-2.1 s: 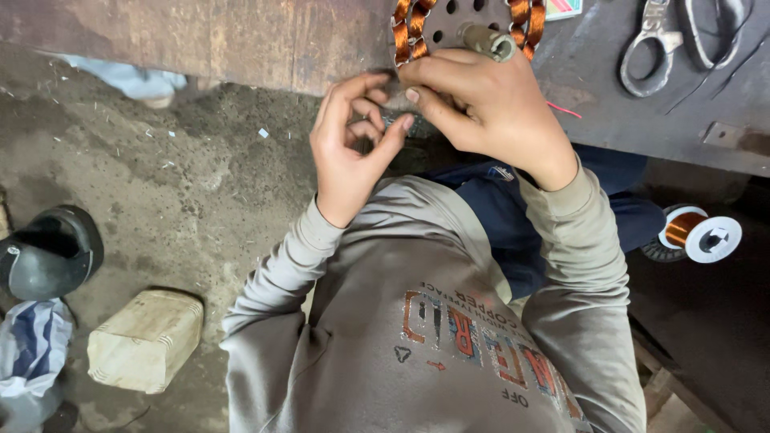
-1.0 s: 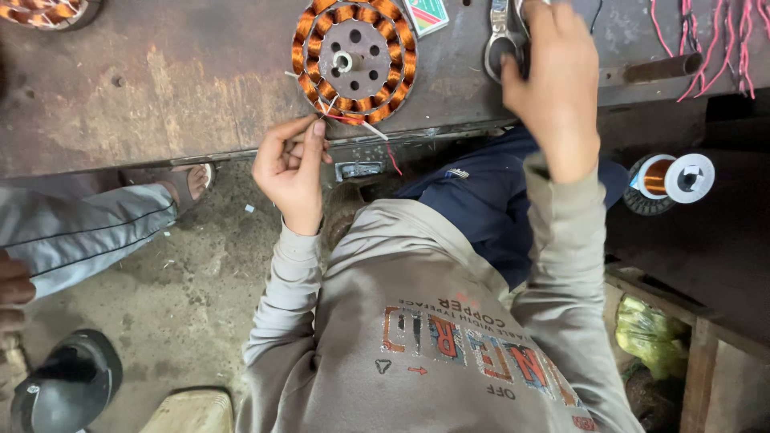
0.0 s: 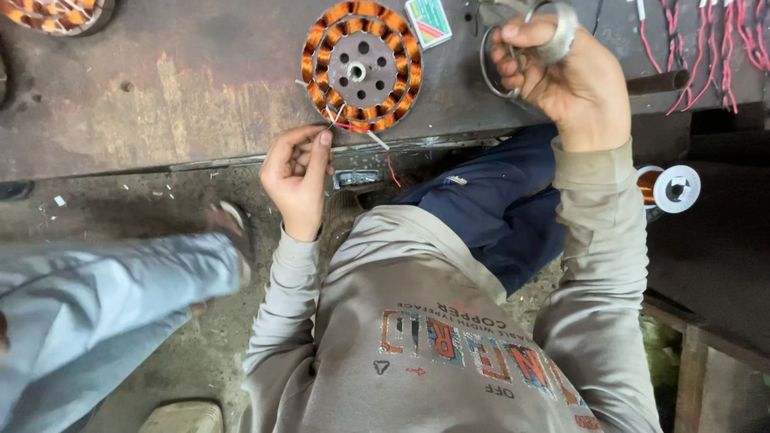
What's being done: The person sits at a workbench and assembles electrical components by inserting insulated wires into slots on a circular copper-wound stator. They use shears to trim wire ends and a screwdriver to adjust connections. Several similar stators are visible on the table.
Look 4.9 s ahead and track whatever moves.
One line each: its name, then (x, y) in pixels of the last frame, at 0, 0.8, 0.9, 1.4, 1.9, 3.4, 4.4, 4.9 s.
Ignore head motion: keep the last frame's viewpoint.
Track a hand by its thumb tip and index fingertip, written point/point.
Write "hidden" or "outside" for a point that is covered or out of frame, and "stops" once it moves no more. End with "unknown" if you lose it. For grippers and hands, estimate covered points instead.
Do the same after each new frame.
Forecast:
large metal shears: (505, 17) (425, 203) (424, 203) (425, 193) (500, 177) (504, 27) stops
copper-wound stator: (361, 67) (361, 67) (361, 67) (361, 67) (361, 67) (340, 65) stops
red wire with white sleeve: (385, 147) (393, 139) (394, 140) (399, 143) (380, 147) (404, 117) (379, 123) (360, 118)
left hand: (326, 138)/(320, 130) (335, 134)/(331, 126) (336, 133)/(331, 126) (338, 138)/(335, 129) (334, 132)/(321, 112) (305, 118)/(312, 93) (333, 116)/(338, 103) (337, 118)/(340, 103)
right hand: (514, 29)/(511, 32) (430, 249)/(451, 230) (425, 243)/(454, 229) (421, 234)/(459, 221) (473, 197)/(503, 187) (385, 114)/(383, 103) (365, 124)/(363, 115) (358, 120)/(361, 113)

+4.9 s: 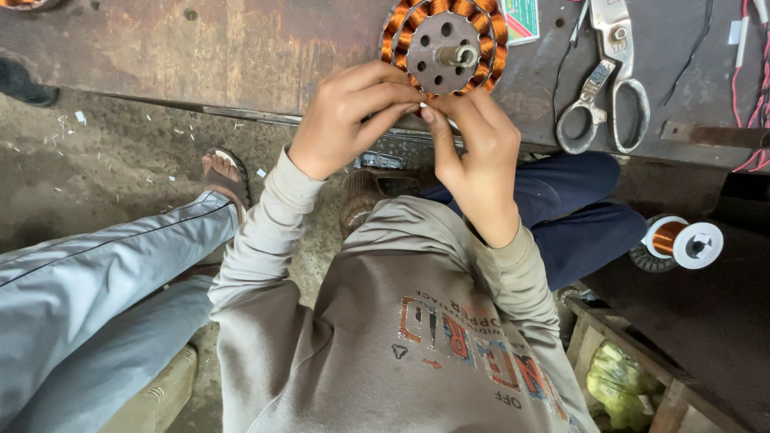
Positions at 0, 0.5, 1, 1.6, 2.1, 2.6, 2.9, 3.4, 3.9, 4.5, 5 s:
copper-wound stator: (443, 51) (446, 52) (445, 48) (440, 50) (439, 55) (438, 55) (441, 58) (436, 45) (439, 48) (433, 58) (427, 53)
red wire with white sleeve: (431, 111) (459, 135) (436, 120) (459, 133) (465, 129) (464, 124) (443, 122) (438, 124) (433, 118) (448, 135) (425, 138)
left hand: (408, 106)/(416, 92) (402, 111)/(425, 93) (410, 107)/(427, 93) (411, 106)/(415, 87) (411, 106)/(415, 89) (408, 106)/(412, 90) (407, 107)/(417, 92) (404, 94)/(415, 85) (399, 99)/(411, 91) (398, 102)/(417, 91) (392, 105)/(411, 89)
right hand: (429, 112)/(435, 107) (443, 129)/(451, 127) (444, 116)/(453, 132) (445, 125)/(453, 129) (445, 121)/(460, 126) (448, 122)/(464, 127) (447, 120)/(458, 130) (439, 130)/(446, 133) (433, 122)/(439, 115) (496, 175)/(495, 161) (416, 187)/(408, 175)

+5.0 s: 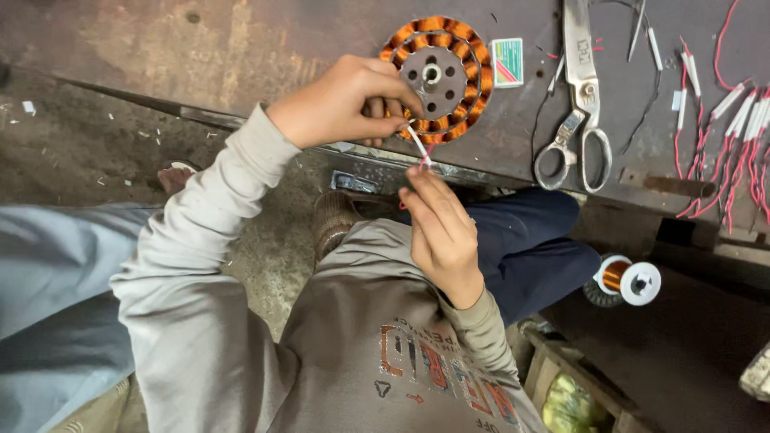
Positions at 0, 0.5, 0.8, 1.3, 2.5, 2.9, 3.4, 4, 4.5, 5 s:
copper-wound stator: (436, 79) (439, 87) (435, 87) (435, 91) (441, 95) (440, 94) (439, 89) (435, 82) (437, 79) (448, 84)
red wire with white sleeve: (426, 158) (427, 166) (432, 162) (428, 158) (426, 183) (414, 182) (407, 183) (405, 175) (429, 112) (419, 151)
left hand: (398, 122)/(418, 111) (406, 122)/(419, 116) (405, 122)/(416, 117) (405, 123)/(413, 115) (414, 129)/(418, 123) (411, 128)/(418, 122) (410, 127)/(425, 110) (416, 121)/(426, 92) (402, 98)/(395, 100) (412, 117)/(402, 97)
right hand: (413, 203)/(408, 191) (444, 205)/(436, 201) (449, 198)/(443, 194) (426, 196)/(430, 184) (440, 160)/(450, 154) (431, 161)/(443, 158) (417, 169)/(426, 156) (410, 175)/(428, 146) (429, 179)/(435, 147) (424, 122)/(434, 110)

